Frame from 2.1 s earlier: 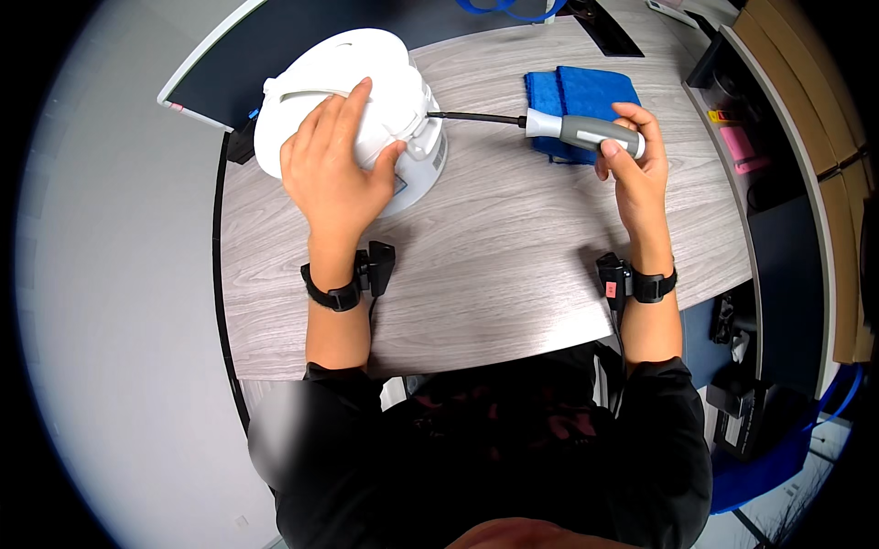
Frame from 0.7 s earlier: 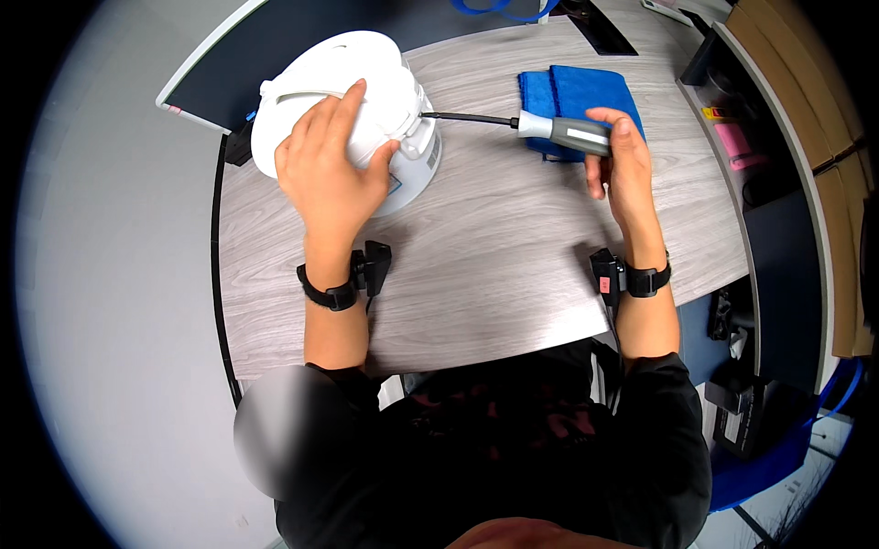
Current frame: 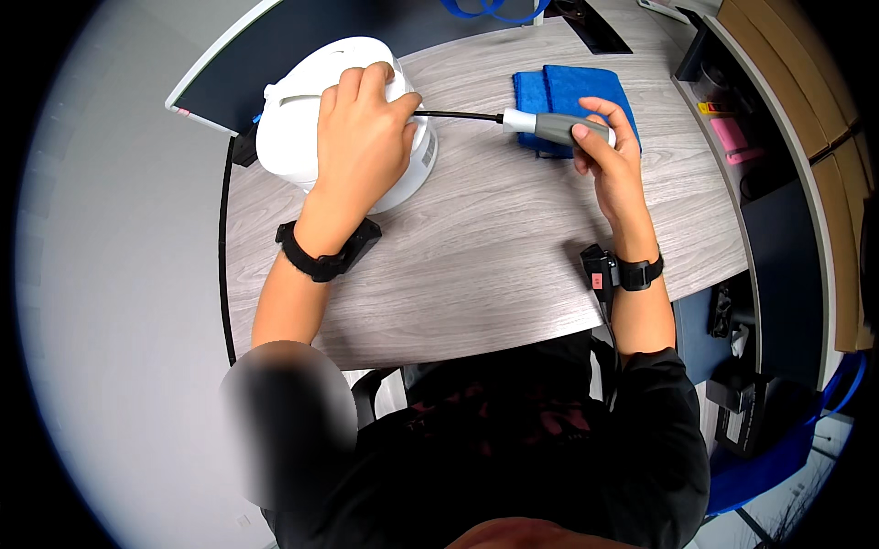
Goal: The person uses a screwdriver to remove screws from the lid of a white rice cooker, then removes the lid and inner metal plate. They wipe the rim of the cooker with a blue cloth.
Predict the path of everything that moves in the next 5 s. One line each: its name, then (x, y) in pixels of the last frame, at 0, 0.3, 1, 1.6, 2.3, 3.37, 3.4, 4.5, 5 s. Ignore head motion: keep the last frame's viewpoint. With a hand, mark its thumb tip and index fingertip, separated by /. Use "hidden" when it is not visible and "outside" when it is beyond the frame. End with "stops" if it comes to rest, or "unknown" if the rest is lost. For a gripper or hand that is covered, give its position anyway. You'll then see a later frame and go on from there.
gray and white screwdriver: (529, 122) (528, 125) (545, 127) (625, 123) (698, 207) (545, 85) (544, 85) (495, 112) (495, 112)
white rice cooker body: (368, 148) (368, 148) (368, 148) (368, 148) (368, 148) (368, 148) (368, 148) (376, 126) (387, 119)
white rice cooker lid: (332, 106) (332, 106) (332, 106) (332, 106) (332, 106) (332, 106) (332, 106) (350, 75) (367, 72)
small dark screw: hidden hidden (437, 134) hidden hidden (646, 196) stops
left hand: (407, 123)/(416, 100) (411, 118)/(416, 105) (417, 136)/(410, 136) (579, 186)/(576, 182) (652, 189)/(653, 187) (416, 202)/(414, 178) (405, 200)/(401, 179) (338, 122)/(330, 111) (367, 145)/(363, 137)
right hand: (574, 123)/(575, 102) (578, 112)/(573, 105) (605, 106)/(593, 107) (655, 156)/(641, 151) (701, 230)/(697, 215) (535, 101)/(547, 100) (539, 100)/(551, 99) (462, 123)/(460, 102) (435, 132)/(438, 119)

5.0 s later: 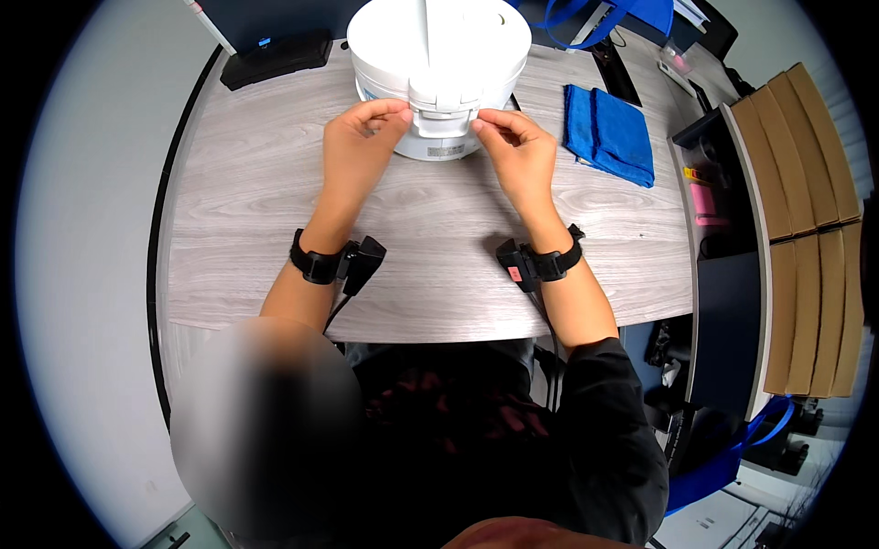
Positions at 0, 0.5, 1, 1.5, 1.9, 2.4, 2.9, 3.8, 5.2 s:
white plastic hinge cover: (441, 124) (443, 127) (442, 129) (448, 155) (543, 172) (603, 190) (608, 191) (616, 192) (616, 192)
left hand: (404, 114)/(399, 104) (414, 115)/(409, 108) (410, 124)/(405, 115) (412, 152)/(407, 147) (483, 185)/(491, 164) (564, 227)/(566, 195) (496, 171)/(493, 146) (457, 119)/(374, 42) (379, 118)/(358, 38)
right hand: (474, 125)/(478, 113) (468, 119)/(476, 115) (466, 125)/(472, 120) (472, 156)/(480, 145) (553, 186)/(557, 169) (608, 209)/(607, 206) (576, 157)/(587, 137) (491, 93)/(514, 43) (519, 93)/(529, 40)

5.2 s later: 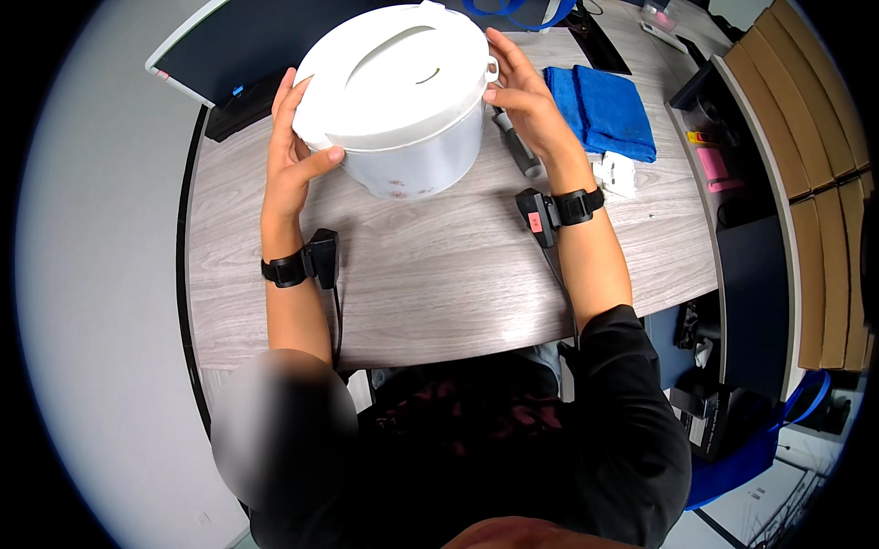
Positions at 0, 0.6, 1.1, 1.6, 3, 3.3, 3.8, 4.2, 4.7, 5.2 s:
white rice cooker lid: (393, 74) (389, 76) (385, 76) (383, 76) (378, 77) (382, 78) (378, 75) (357, 69) (151, 168) (228, 242)
left hand: (345, 153)/(311, 76) (357, 154)/(293, 87) (346, 154)/(293, 85) (341, 147)/(296, 88) (315, 152)/(284, 84) (310, 159)/(282, 86) (332, 148)/(285, 81) (299, 138)/(270, 77) (116, 222)/(160, 184) (209, 275)/(215, 274)
right hand: (483, 93)/(487, 32) (477, 110)/(485, 37) (483, 111)/(486, 37) (484, 108)/(488, 28) (471, 106)/(476, 35) (481, 102)/(471, 42) (483, 89)/(472, 32) (462, 73)/(469, 15) (190, 138)/(195, 64) (277, 215)/(281, 194)

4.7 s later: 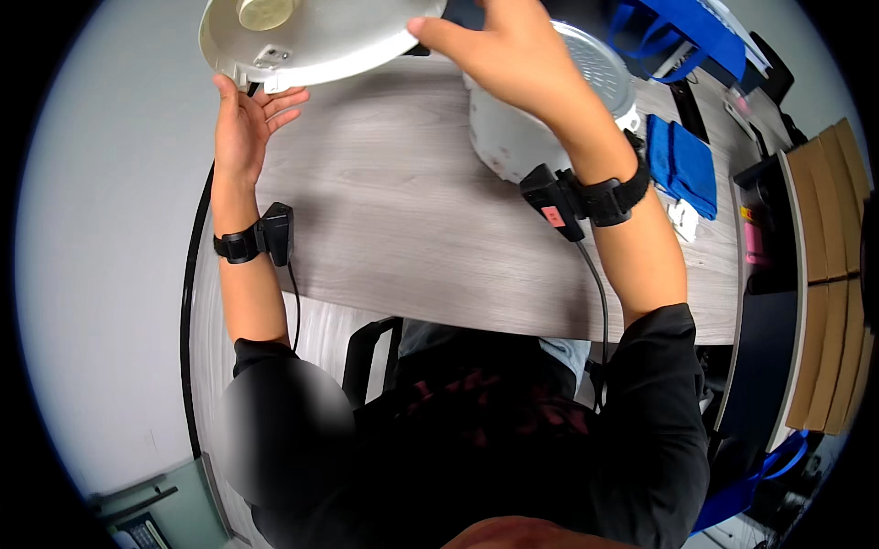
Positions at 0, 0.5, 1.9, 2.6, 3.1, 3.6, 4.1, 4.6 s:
gray and white screwdriver: (621, 165) (621, 165) (620, 159) (618, 154) (637, 159) (654, 191) (641, 187) (631, 180)
white rice cooker lid: (319, 25) (320, 152) stops
left hand: (219, 72)/(275, 64) (272, 183)/(277, 185) (576, 203)/(589, 183) (596, 135)/(601, 112) (595, 135)/(600, 113) (541, 123)/(548, 95) (524, 126)/(526, 100) (559, 141)/(556, 115)
right hand: (412, 14)/outside (378, 147)/(385, 130) (618, 182)/(630, 173) (598, 180)/(621, 163) (631, 171)/(638, 161) (675, 167)/(669, 170) (668, 154)/(656, 151) (639, 149)/(631, 144)

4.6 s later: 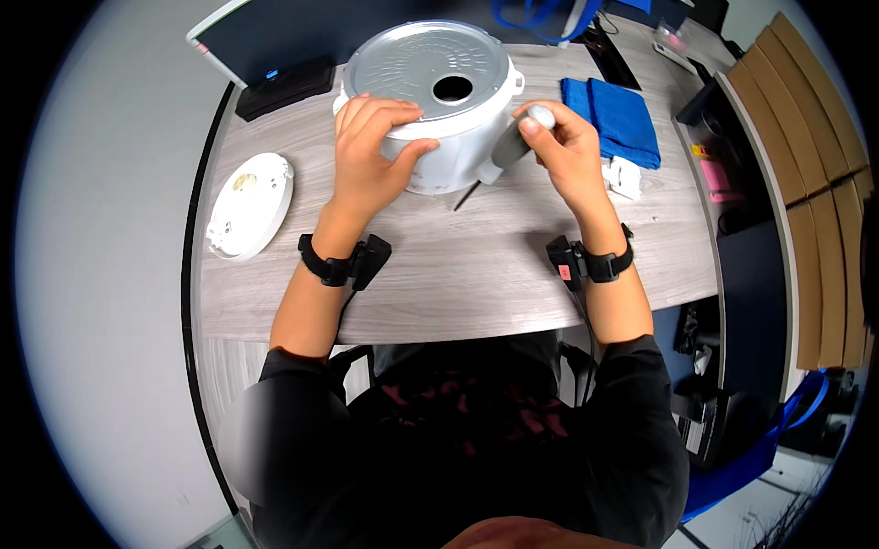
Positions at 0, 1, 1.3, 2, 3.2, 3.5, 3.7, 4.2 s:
gray and white screwdriver: (500, 158) (489, 38) (469, 22) outside (439, 10) (426, 23) (430, 16) (423, 15)
white rice cooker body: (431, 110) (436, 91) (438, 93) (434, 94) (435, 111) stops
left hand: (434, 141)/(418, 118) (463, 121)/(467, 94) (465, 97)/(461, 91) (464, 130)/(452, 102) (440, 106)/(443, 98) (444, 101)/(452, 94) (446, 100)/(451, 97) (451, 98)/(457, 98)
right hand: (514, 122)/(512, 118) outside outside (443, 10)/outside (407, 29)/(410, 18) (409, 45)/(402, 16) (419, 30)/(423, 10) (413, 44)/(423, 41)

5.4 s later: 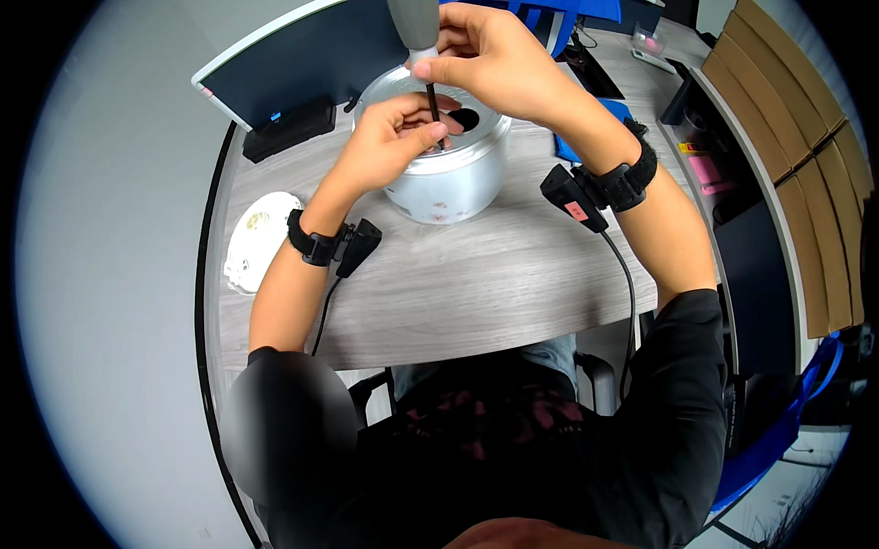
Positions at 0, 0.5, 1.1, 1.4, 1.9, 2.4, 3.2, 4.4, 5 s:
gray and white screwdriver: (423, 52) (430, 47) (436, 49) (420, 48) (427, 47) (434, 48) (436, 44) (439, 44) (431, 39)
left hand: (447, 127)/(451, 121) (447, 124)/(451, 123) (444, 122)/(449, 117) (449, 127)/(451, 123) (449, 139)/(456, 123) (442, 164)/(436, 150) (437, 159)/(425, 149) (446, 157)/(431, 152) (448, 156)/(431, 153)
right hand: (410, 69)/(411, 49) (407, 73)/(429, 60) (401, 82)/(418, 48) (404, 70)/(414, 55) (416, 60)/(411, 41) (400, 76)/(424, 52) (407, 64)/(428, 30) (397, 74)/(416, 41) (409, 55)/(420, 26)

